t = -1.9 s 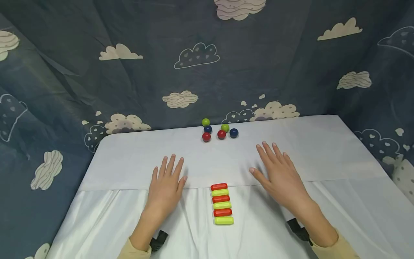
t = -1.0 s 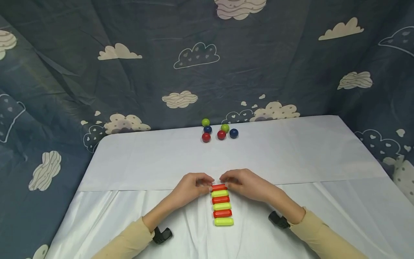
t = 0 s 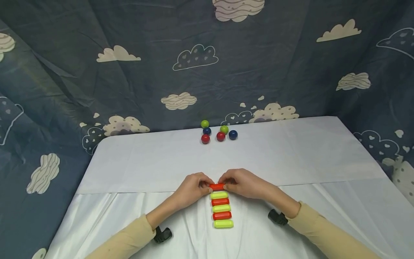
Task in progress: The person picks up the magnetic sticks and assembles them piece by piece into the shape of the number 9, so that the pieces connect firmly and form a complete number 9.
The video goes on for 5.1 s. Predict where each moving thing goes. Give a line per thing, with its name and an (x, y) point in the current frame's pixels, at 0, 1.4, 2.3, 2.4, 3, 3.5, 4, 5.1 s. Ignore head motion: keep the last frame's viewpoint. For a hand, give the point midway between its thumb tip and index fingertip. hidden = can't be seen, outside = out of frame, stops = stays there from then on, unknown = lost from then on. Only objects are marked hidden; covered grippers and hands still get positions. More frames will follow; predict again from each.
red magnetic stick: (217, 187) (215, 168) stops
blue magnetic ball: (233, 135) (233, 135) (233, 134) (233, 134) (235, 146) (230, 164) stops
left hand: (218, 186) (218, 167) stops
right hand: (227, 185) (227, 158) (236, 133) (237, 134) (238, 147) (233, 164) stops

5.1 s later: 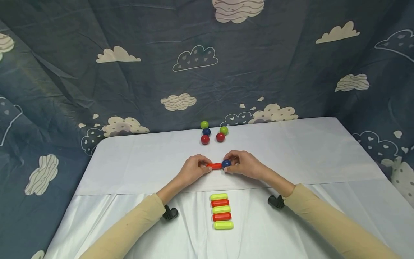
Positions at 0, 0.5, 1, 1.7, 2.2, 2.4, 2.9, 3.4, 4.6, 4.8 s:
red magnetic ball: (205, 140) (205, 140) (205, 140) (198, 157) (201, 165) (201, 165) (201, 165) (201, 161) stops
left hand: (217, 165) (208, 141) (212, 139) (204, 156) (208, 165) (208, 165) (208, 165) (207, 159) (210, 132) (208, 135)

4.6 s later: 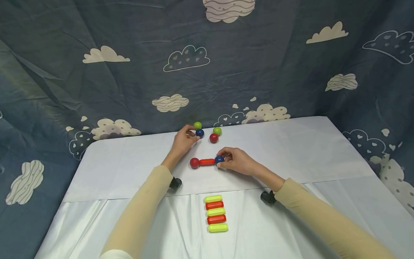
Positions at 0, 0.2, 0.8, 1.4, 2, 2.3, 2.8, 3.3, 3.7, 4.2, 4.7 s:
yellow magnetic stick: (213, 199) (213, 199) (213, 199) (213, 199) (213, 198) (209, 189) (202, 176) (197, 175) stops
left hand: (203, 133) (201, 136) (203, 162) stops
right hand: (222, 161) (223, 161) (223, 161) (226, 174) (218, 197) (214, 188) (207, 176) (203, 174) (203, 173) (217, 165) (221, 161)

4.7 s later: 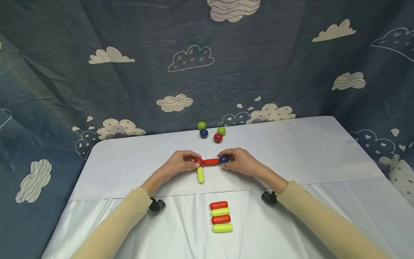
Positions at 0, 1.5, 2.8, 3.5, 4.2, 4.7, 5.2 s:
blue magnetic ball: (204, 133) (194, 150) (198, 186) (197, 187) (197, 186) stops
left hand: (207, 160) (202, 151) (205, 187) (205, 187) (205, 187) stops
right hand: (225, 161) (224, 161) (224, 155) (206, 170) (204, 171) (204, 169) (211, 171)

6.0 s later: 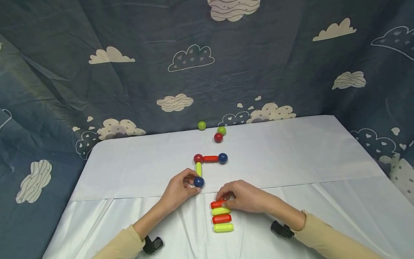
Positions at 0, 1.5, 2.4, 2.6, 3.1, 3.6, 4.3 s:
red magnetic stick: (219, 204) (212, 181) stops
yellow magnetic stick: (221, 212) (221, 212) (221, 212) (220, 211) (221, 199) (227, 171) (224, 169)
right hand: (225, 203) (218, 180) (223, 189) (225, 207) (224, 197) (232, 169) (229, 167)

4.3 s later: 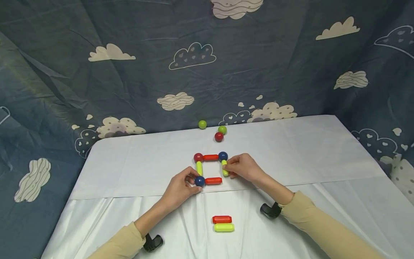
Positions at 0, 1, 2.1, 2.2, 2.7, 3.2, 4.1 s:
red magnetic ball: (219, 137) (219, 137) (219, 137) (219, 138) (223, 153) (229, 181) (229, 180)
right hand: (230, 167) (231, 165) (223, 138) (221, 139) (225, 155) (232, 182) (233, 182)

